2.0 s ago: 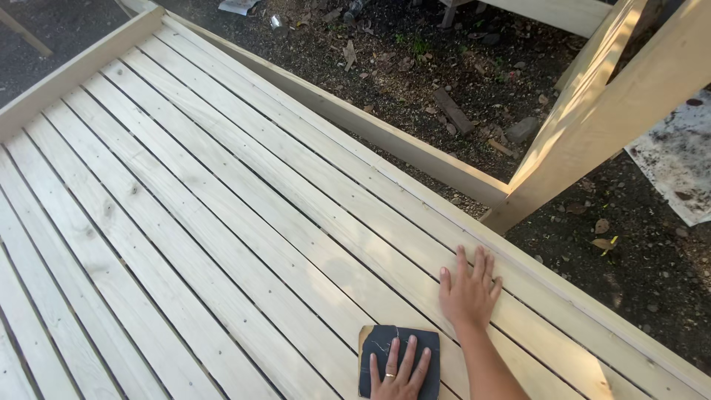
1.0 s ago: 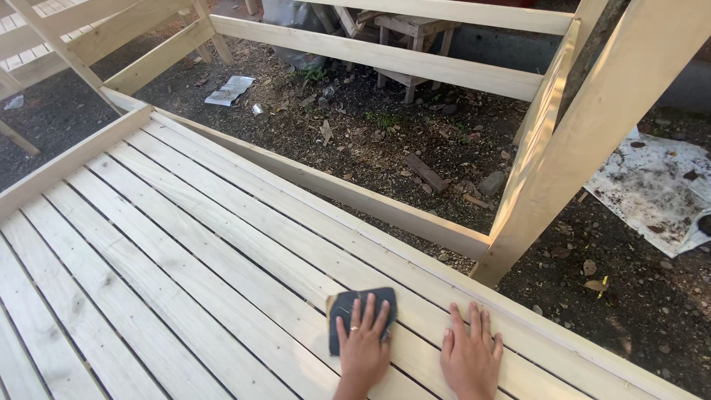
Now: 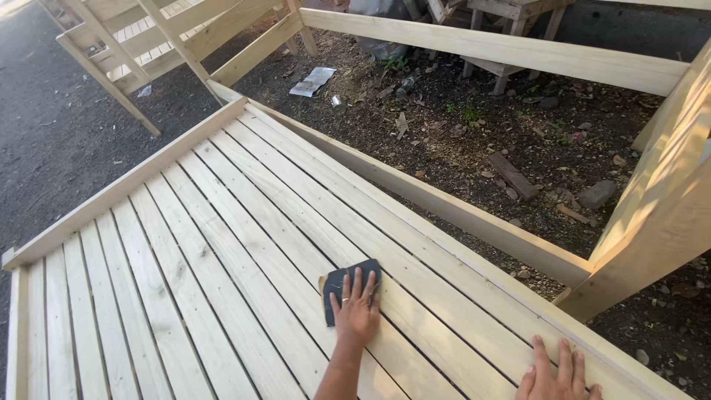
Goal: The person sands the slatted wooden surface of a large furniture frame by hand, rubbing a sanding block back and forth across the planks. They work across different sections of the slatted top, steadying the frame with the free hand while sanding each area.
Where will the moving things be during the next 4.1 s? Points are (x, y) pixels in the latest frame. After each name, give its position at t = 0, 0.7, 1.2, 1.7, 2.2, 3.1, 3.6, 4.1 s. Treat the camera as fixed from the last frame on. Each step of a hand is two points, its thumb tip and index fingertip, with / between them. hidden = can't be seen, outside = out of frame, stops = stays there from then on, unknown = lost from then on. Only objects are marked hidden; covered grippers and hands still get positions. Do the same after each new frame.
dark sandpaper sheet: (351, 292) (377, 342) (478, 359) (348, 257) (418, 339) stops
left hand: (378, 297)/(373, 272) (407, 362)/(402, 327) (503, 389)/(504, 349) (378, 255)/(371, 235) (436, 289)/(417, 275) (494, 304)/(467, 277) (483, 294)/(480, 292) (498, 268)/(494, 264)
right hand: (530, 365)/(538, 331) (526, 362)/(535, 327) (536, 376)/(541, 343) (536, 383)/(543, 348) (532, 386)/(538, 350) stops

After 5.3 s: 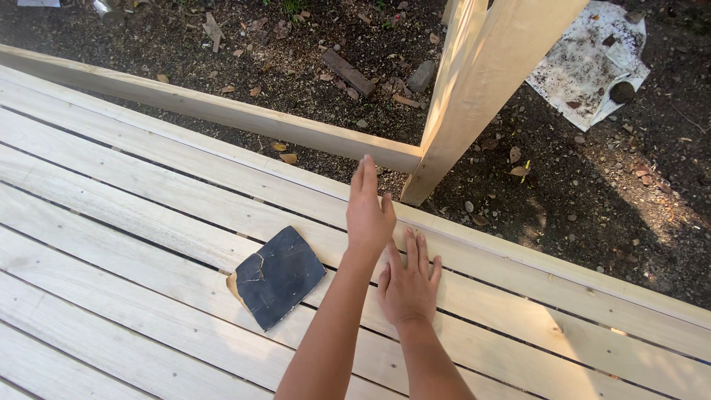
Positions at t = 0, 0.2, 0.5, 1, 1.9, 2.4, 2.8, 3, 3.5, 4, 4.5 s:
dark sandpaper sheet: (278, 278) (278, 278) (273, 277) (196, 219) (340, 256) (334, 304) (332, 308) (323, 307) (560, 362) (399, 289) (434, 320)
left hand: (383, 194)/(372, 165) (322, 218)/(307, 196) (329, 305)/(276, 256) (237, 210)/(221, 185) (376, 267)/(370, 235) (374, 319)/(347, 290) (367, 315)/(338, 282) (352, 308)/(323, 282) (560, 392)/(569, 354) (416, 297)/(409, 265) (438, 343)/(445, 306)
right hand: (390, 269)/(391, 237) (389, 267)/(389, 234) (389, 264)/(389, 232) (392, 263)/(391, 232) (396, 262)/(395, 233) (395, 255)/(394, 225) (508, 309)/(517, 281) (598, 345)/(630, 326) (589, 366)/(621, 345) (577, 346)/(607, 342) (585, 353)/(612, 342)

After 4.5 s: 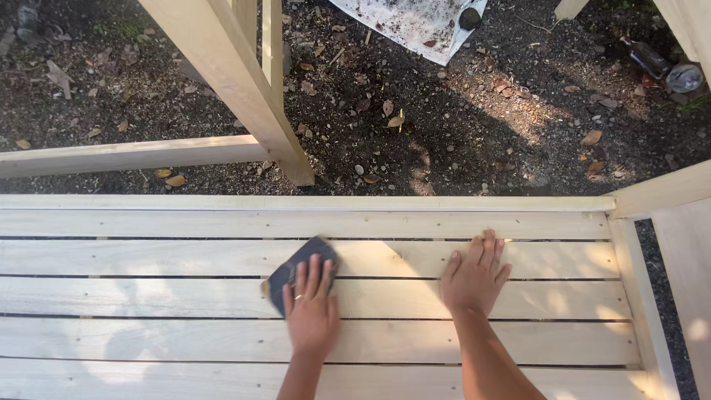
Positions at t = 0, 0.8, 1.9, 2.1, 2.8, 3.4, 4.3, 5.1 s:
dark sandpaper sheet: (301, 277) (315, 317) (315, 317) (315, 317) (315, 317) (315, 317) (315, 317) (320, 306)
left hand: (330, 295)/(328, 261) (410, 230)/(407, 222) (469, 222)/(480, 211) (497, 222)/(502, 222) (425, 224)/(406, 196) (435, 282)/(433, 251) (434, 283)/(432, 252) (372, 321)/(337, 279)
right hand: (457, 256)/(478, 238) (451, 262)/(473, 245) (447, 268)/(473, 249) (444, 273)/(474, 251) (448, 266)/(473, 248) (571, 238)/(580, 230) (587, 188)/(606, 172) (462, 260)/(477, 237)

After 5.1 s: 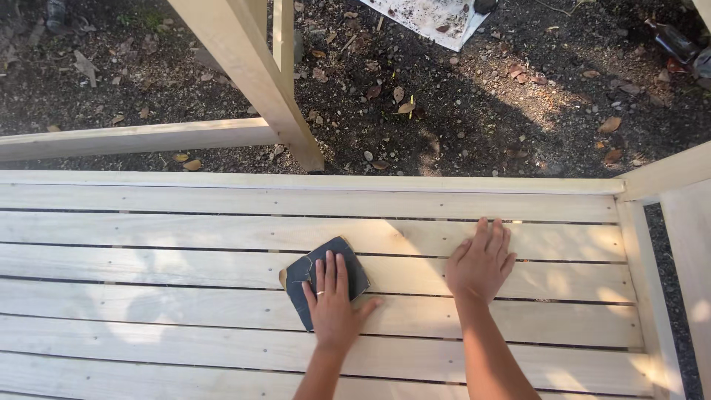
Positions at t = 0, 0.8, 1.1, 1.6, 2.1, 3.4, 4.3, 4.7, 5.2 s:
dark sandpaper sheet: (324, 281) (381, 230) (293, 212) (416, 239) (325, 218) (326, 214) (203, 219) (449, 229) (240, 248)
left hand: (375, 299)/(343, 257) (419, 229)/(397, 199) (312, 229)/(320, 202) (439, 255)/(444, 243) (366, 225)/(316, 195) (321, 231)/(340, 206) (237, 228)/(221, 209) (461, 255)/(465, 223) (266, 266)/(251, 232)
right hand: (467, 242)/(483, 219) (469, 247)/(486, 223) (471, 246)/(487, 222) (468, 248)/(486, 222) (469, 246)/(486, 223) (473, 246)/(490, 222) (471, 246)/(489, 223) (462, 253)/(499, 225) (468, 248)/(492, 225)

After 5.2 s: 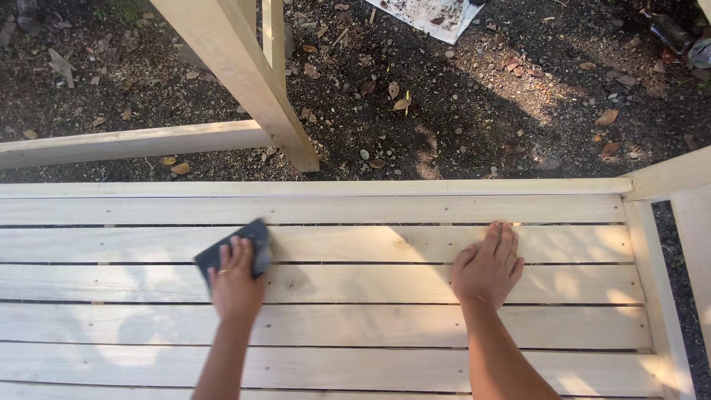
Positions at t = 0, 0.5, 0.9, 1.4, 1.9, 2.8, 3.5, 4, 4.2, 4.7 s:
dark sandpaper sheet: (234, 256) (382, 258) (256, 297) (374, 311) stops
left hand: (263, 273)/(246, 238) (378, 281)/(396, 243) (283, 315)/(264, 276) (402, 342)/(374, 279) (314, 259)/(312, 265) (358, 177)/(341, 139) (396, 222)/(390, 228) (399, 232)/(390, 225) (462, 250)/(419, 233) (388, 222)/(385, 225)

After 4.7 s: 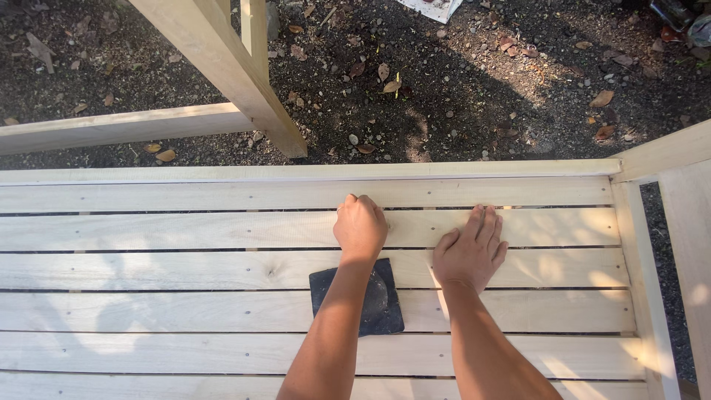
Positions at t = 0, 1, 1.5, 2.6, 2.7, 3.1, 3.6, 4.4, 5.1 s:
dark sandpaper sheet: (357, 299) (357, 299) (357, 299) (357, 299) (357, 299) (318, 270) (383, 227) (253, 246) (439, 246)
left hand: (374, 206)/(371, 210) (386, 208)/(381, 214) (373, 194)/(368, 203) (394, 212)/(394, 212) (405, 215)/(400, 220) (351, 294)/(322, 251) (419, 260)/(397, 214) (219, 231)/(212, 233) (364, 229)/(366, 208)
right hand: (454, 233)/(480, 207) (455, 233)/(482, 206) (455, 233)/(482, 206) (456, 232)/(482, 206) (456, 233)/(482, 206) (457, 230)/(482, 204) (459, 230)/(483, 205) (456, 231)/(481, 205) (449, 251)/(485, 216)

